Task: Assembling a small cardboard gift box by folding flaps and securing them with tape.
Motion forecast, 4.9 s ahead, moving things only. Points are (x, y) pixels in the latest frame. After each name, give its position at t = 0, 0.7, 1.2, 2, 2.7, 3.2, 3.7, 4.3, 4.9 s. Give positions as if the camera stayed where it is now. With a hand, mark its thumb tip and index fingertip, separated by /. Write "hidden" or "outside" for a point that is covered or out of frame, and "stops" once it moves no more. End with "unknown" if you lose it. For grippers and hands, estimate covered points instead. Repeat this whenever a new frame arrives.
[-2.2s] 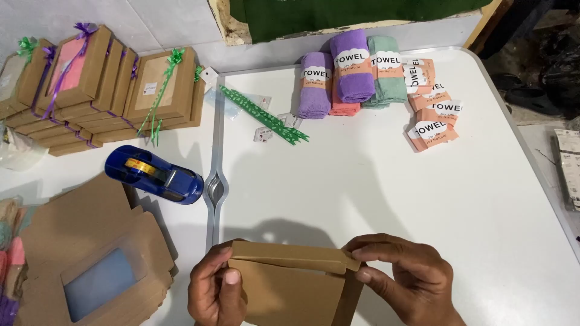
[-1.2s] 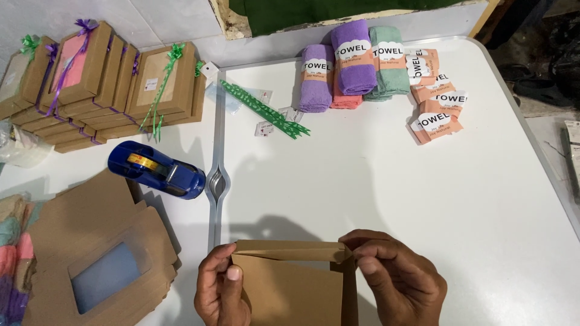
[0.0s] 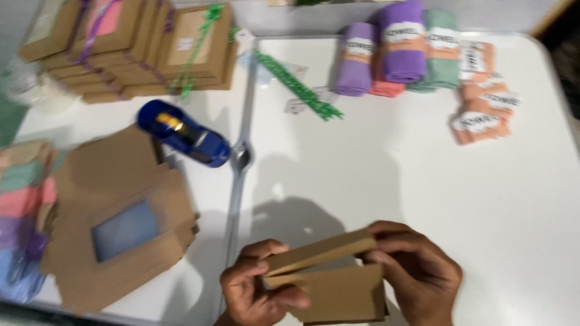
small brown cardboard box: (328, 281) (322, 290) (312, 292) (323, 286) (314, 288) (312, 281) (285, 279) (293, 276) (293, 265)
left hand: (303, 301)/(262, 264) (306, 270)/(306, 244) (279, 263)/(293, 249) (297, 270)/(293, 253) (304, 263)/(299, 231) (244, 252)/(246, 228) (214, 244)/(217, 220) (222, 240)/(224, 223) (230, 218)/(239, 206)
right hand: (372, 258)/(375, 250) (343, 260)/(349, 257) (349, 288)/(359, 273) (353, 288)/(349, 252) (340, 263)/(330, 237) (441, 244)/(423, 227) (389, 302)/(391, 274) (357, 276)/(372, 277) (353, 290)/(361, 240)

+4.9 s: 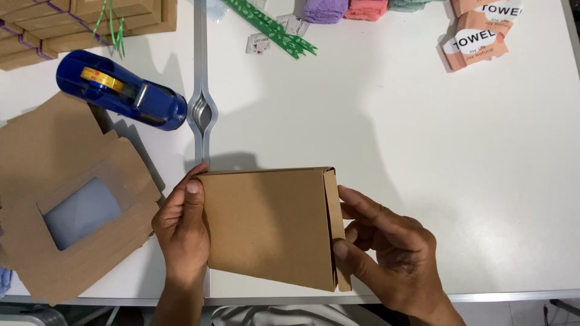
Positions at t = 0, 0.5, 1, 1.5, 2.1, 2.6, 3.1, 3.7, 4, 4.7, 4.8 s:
small brown cardboard box: (270, 226) (269, 224) (257, 227) (259, 232) (268, 230) (271, 246) (276, 238) (283, 231) (287, 229) (289, 208) (289, 202)
left hand: (194, 184)/(205, 169) (194, 184)/(204, 170) (167, 213)/(168, 192) (159, 226)/(164, 201) (173, 236)/(178, 213) (183, 237)/(190, 213) (197, 231)/(196, 209) (216, 239)/(211, 221) (224, 231)/(215, 215) (238, 174)/(243, 170) (242, 167)/(248, 168)
right hand: (336, 245)/(341, 190) (330, 248)/(343, 242) (343, 250)/(347, 229) unknown

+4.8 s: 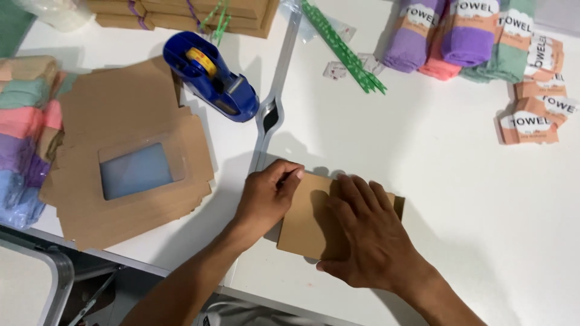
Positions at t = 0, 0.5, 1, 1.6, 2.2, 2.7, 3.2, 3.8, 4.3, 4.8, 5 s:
small brown cardboard box: (333, 217) (335, 214) (343, 215) (333, 214) (327, 210) (331, 214) (328, 216) (321, 216) (326, 218) stops
left hand: (300, 172)/(302, 175) (286, 211)/(281, 218) (289, 223)/(287, 229) (304, 179)/(304, 163) (293, 174)/(304, 171) (296, 182)/(303, 178) (294, 191)/(302, 182) (294, 184)/(294, 185) (302, 190)/(303, 178) (301, 192)/(305, 179) (297, 191)/(304, 178)
right hand: (319, 270)/(328, 196) (316, 258)/(331, 192) (313, 258)/(330, 196) (311, 254)/(322, 188) (359, 228)/(376, 196) (367, 174)/(367, 167) (237, 79)/(248, 91) (235, 83)/(241, 82) (240, 82)/(255, 80) (249, 97)/(251, 94) (249, 99)/(250, 95)

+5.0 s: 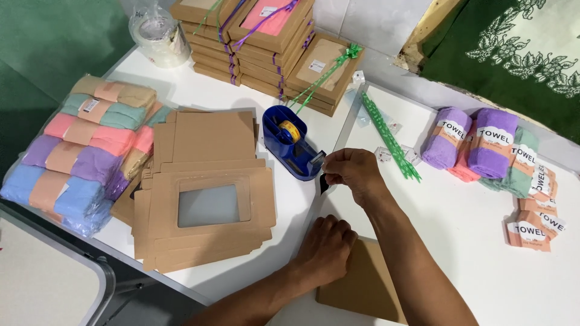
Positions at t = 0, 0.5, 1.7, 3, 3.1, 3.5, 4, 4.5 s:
piece of clear tape: (320, 161) (318, 162) hidden (349, 234) stops
left hand: (340, 249)/(347, 238) (341, 251)/(348, 238) (344, 241)/(352, 238) (340, 235)/(344, 231) (341, 234)/(344, 231) (345, 235)/(344, 233) (345, 234)/(342, 233) (336, 235)/(346, 220)
right hand: (323, 169)/(325, 166) (320, 166)/(329, 148) (381, 309)/(393, 282) (356, 240)/(352, 234) (356, 239)/(352, 235) (357, 237)/(352, 226) (359, 236)/(351, 231) (371, 232)/(364, 235)

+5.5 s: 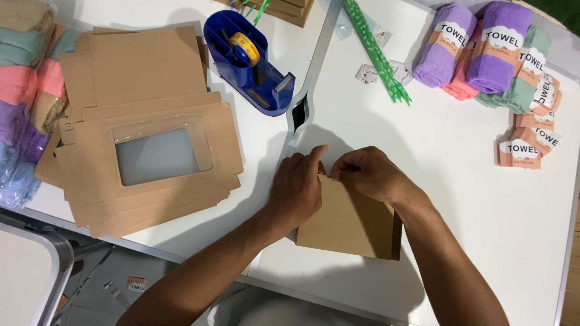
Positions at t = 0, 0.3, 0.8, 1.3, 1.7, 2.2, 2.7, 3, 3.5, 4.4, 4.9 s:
piece of clear tape: (327, 175) (328, 175) (329, 176) (331, 176) (330, 179) (332, 178) (337, 177) (338, 179) (336, 178) hidden hidden
left hand: (311, 175)/(324, 148) (312, 175)/(324, 148) (312, 175)/(325, 149) (323, 176)/(327, 149) (325, 178)/(327, 149) (325, 178)/(328, 150) (325, 177)/(329, 151) (324, 176)/(328, 151) (323, 177)/(329, 151) (310, 172)/(323, 148) (283, 135)/(268, 115)
right hand: (341, 175)/(335, 181) (338, 174)/(336, 180) (338, 176)/(336, 182) (338, 176)/(338, 181) (337, 180)/(339, 182) (338, 181)/(340, 181) (347, 181)/(350, 183) (351, 179)/(347, 180) (352, 177)/(344, 172) (337, 169)/(329, 166) (380, 131)/(375, 130)

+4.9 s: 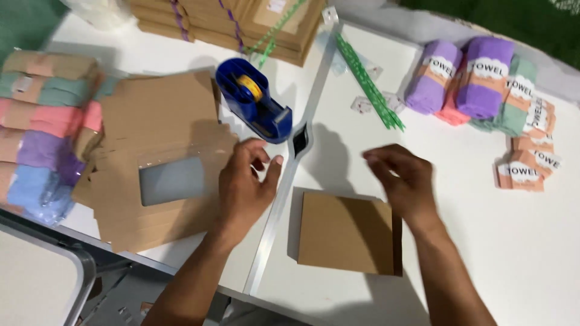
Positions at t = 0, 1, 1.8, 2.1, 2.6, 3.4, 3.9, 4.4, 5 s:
piece of clear tape: hidden (282, 117) (285, 122) (287, 119) (285, 121) (319, 140) (355, 170) (395, 183) (422, 198)
left hand: (281, 161)/(268, 144) (285, 136)/(271, 128) (285, 136)/(273, 127) (256, 99)/(241, 85) (252, 82)/(241, 84) (245, 90)/(247, 75) (347, 173)/(349, 170) (383, 179)/(384, 189) (384, 184)/(384, 165)
right hand: (369, 157)/(363, 156) (291, 117)/(290, 118) (292, 124)/(296, 100) (293, 122)/(296, 100) (292, 126)/(298, 102) (337, 135)/(341, 105) (384, 174)/(382, 139) (409, 202)/(406, 174) (426, 195)/(430, 196)

